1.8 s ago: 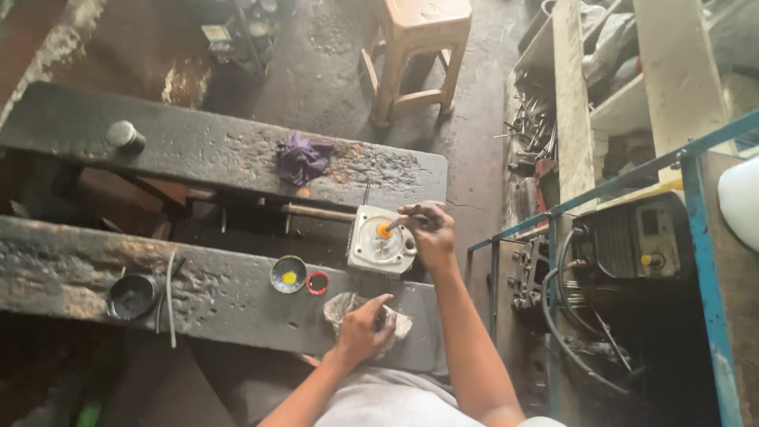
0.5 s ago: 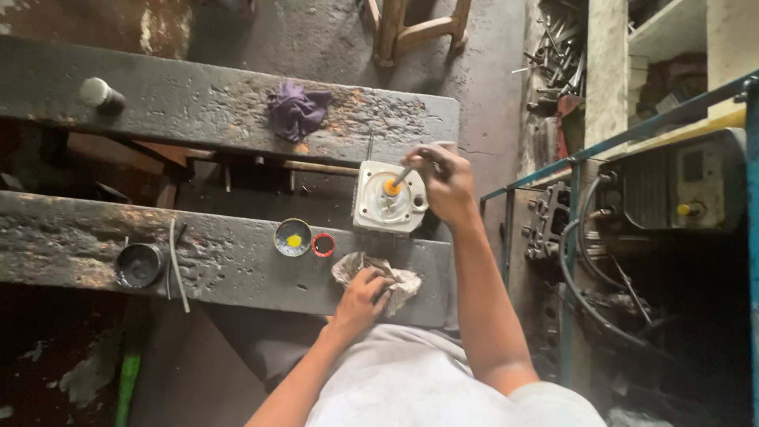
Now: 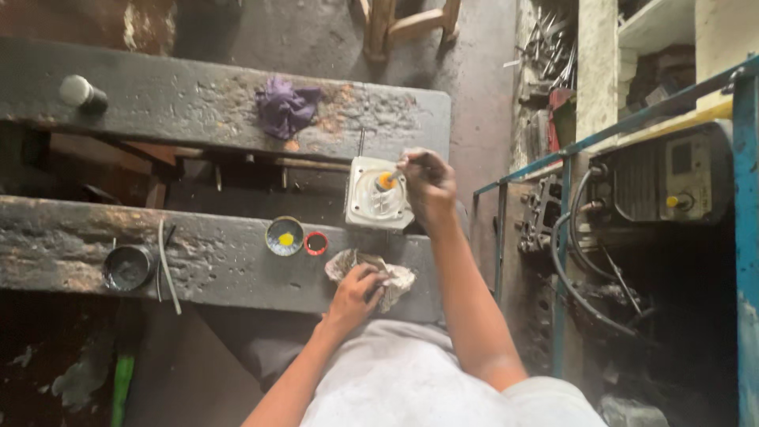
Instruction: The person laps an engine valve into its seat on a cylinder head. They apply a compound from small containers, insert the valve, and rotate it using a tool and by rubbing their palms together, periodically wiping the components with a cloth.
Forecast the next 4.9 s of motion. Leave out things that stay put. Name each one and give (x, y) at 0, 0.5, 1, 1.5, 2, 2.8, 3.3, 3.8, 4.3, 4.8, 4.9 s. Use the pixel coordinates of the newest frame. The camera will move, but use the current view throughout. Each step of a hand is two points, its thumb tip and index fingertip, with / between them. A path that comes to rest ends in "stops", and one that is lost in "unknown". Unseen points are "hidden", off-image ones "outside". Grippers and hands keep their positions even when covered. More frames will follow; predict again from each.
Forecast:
valve lapping stick with orange suction cup: (396, 174) (396, 178) (399, 172) (393, 178) (405, 162) (393, 190) (400, 167) (388, 176) (394, 186) (397, 177) (399, 178)
left hand: (383, 290)/(386, 278) (368, 222)/(351, 192) (442, 198)/(412, 149) (424, 172)/(400, 137) (395, 119)/(390, 86) (409, 162)/(408, 135) (375, 122)/(382, 94) (379, 110)/(383, 80) (387, 127)/(390, 97) (341, 255)/(319, 233) (312, 269)/(288, 243)
right hand: (406, 167)/(410, 158) (383, 180)/(404, 150) (454, 84)/(445, 73) (427, 96)/(441, 75) (438, 128)/(415, 118) (442, 129)/(431, 115) (430, 134)/(424, 118) (419, 140)/(403, 123) (418, 134)/(407, 120) (413, 169)/(412, 151) (419, 165)/(416, 155)

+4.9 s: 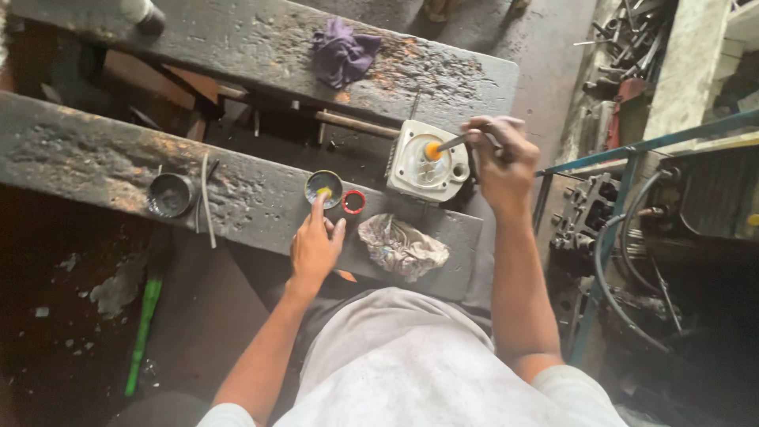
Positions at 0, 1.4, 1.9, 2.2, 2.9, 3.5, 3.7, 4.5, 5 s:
dirty white rag: (402, 247) (402, 247) (402, 247) (402, 247) (402, 247) (402, 247) (402, 247) (405, 248) (440, 255)
left hand: (345, 222)/(325, 192) (350, 211)/(331, 176) (405, 171)/(415, 140) (402, 171)/(417, 140) (410, 171)/(421, 144) (407, 174)/(419, 144) (408, 168)/(421, 139) (409, 263)/(407, 244) (456, 144)/(473, 99)
right hand: (476, 131)/(475, 119) (466, 140)/(469, 120) (460, 137)/(471, 134) (469, 131)/(464, 118) (449, 132)/(461, 138) (459, 131)/(458, 120) (460, 131)/(457, 122) (511, 97)/(491, 87) (498, 122)/(475, 105)

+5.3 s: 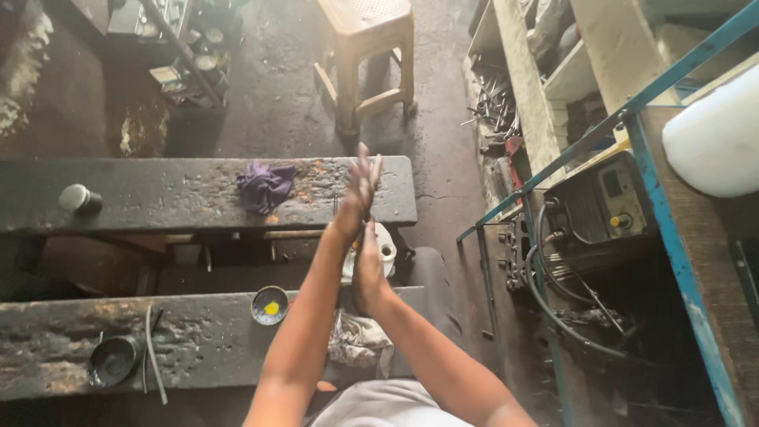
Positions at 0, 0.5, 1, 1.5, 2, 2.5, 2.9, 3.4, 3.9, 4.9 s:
valve lapping stick with orange suction cup: (365, 222) (375, 217) (364, 228) (376, 226) (371, 225) (382, 219) (373, 228) (386, 218) (375, 229) (380, 228)
left hand: (349, 167)/(364, 148) (374, 193)/(373, 165) (368, 208)/(379, 193) (416, 249)/(384, 212) (403, 247)/(381, 202) (357, 199)/(380, 173) (394, 227)/(380, 188) (362, 185)/(375, 162) (353, 165)/(360, 145) (362, 187)/(359, 157)
right hand: (372, 222)/(364, 210) (397, 187)/(381, 174) (399, 159)/(395, 155) (413, 154)/(404, 152) (412, 151)/(404, 140) (396, 193)/(387, 183) (413, 165)/(400, 161) (401, 190)/(385, 177) (404, 188)/(389, 178) (398, 191)/(390, 176)

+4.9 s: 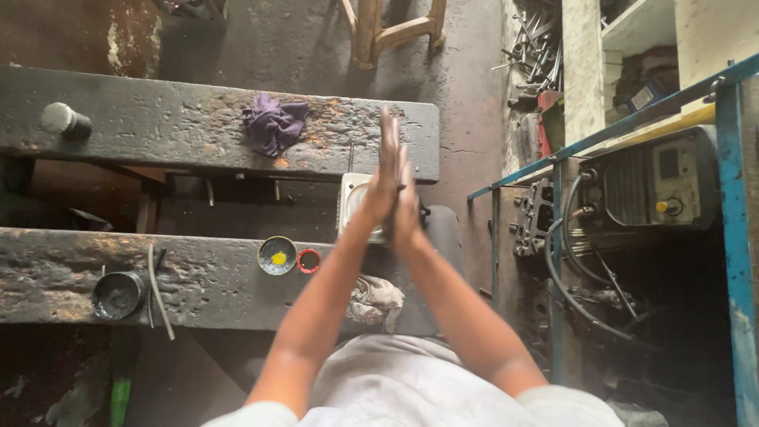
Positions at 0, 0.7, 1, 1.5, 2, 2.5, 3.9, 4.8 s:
left hand: (383, 144)/(380, 106) (300, 276)/(277, 249) (302, 276)/(289, 251) (302, 275)/(290, 252) (353, 230)/(352, 189) (366, 218)/(373, 189) (377, 279)/(367, 252) (365, 305)/(370, 290)
right hand: (419, 150)/(412, 131) (396, 176)/(397, 158) (396, 176)/(408, 155) (396, 180)/(404, 163) (397, 187)/(392, 175) (401, 182)/(397, 168) (390, 184)/(388, 173) (421, 137)/(420, 172)

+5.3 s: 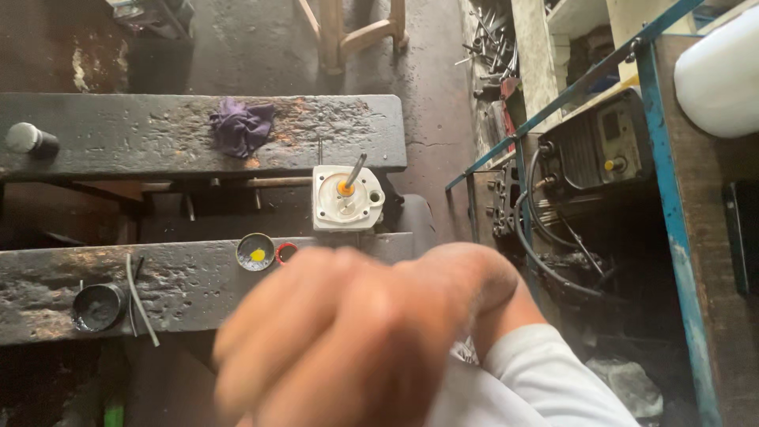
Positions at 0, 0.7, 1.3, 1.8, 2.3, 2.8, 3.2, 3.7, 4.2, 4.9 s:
valve lapping stick with orange suction cup: (355, 172) (355, 172) (355, 172) (364, 175) (365, 178) (369, 163) (369, 162) (356, 175) (353, 189) (353, 173)
dirty white rag: (346, 281) (319, 269) (349, 278) stops
left hand: (360, 296)/(359, 279) (413, 309)/(436, 357) (338, 228)/(325, 199) (396, 180)/(376, 142) (416, 189)/(386, 143) (349, 130)/(369, 108) (366, 156)/(366, 123) (346, 126)/(345, 104) (348, 133)/(349, 109) (392, 179)/(371, 143)
right hand: (392, 285)/(384, 346) (445, 256)/(429, 293) (441, 112)/(427, 150) (408, 91)/(411, 87) (404, 109)/(406, 102) (398, 128)/(389, 116) (401, 141)/(387, 131) (387, 163)/(378, 147) (393, 150)/(385, 138) (398, 127)/(387, 115)

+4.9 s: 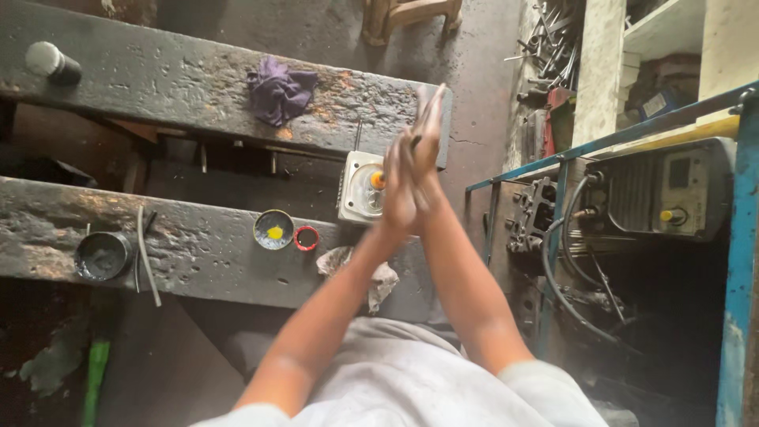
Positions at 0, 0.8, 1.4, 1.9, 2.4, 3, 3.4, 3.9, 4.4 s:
left hand: (424, 175)/(406, 129) (444, 211)/(410, 157) (393, 147)/(383, 100) (382, 107)/(382, 72) (394, 105)/(391, 68) (379, 220)/(339, 188) (380, 216)/(337, 180) stops
right hand: (436, 112)/(424, 95) (449, 93)/(440, 80) (434, 119)/(427, 100) (426, 144)/(413, 123) (424, 152)/(417, 129) (411, 159)/(405, 144) (434, 159)/(427, 156) (403, 155)/(396, 152) (392, 166)/(410, 137)

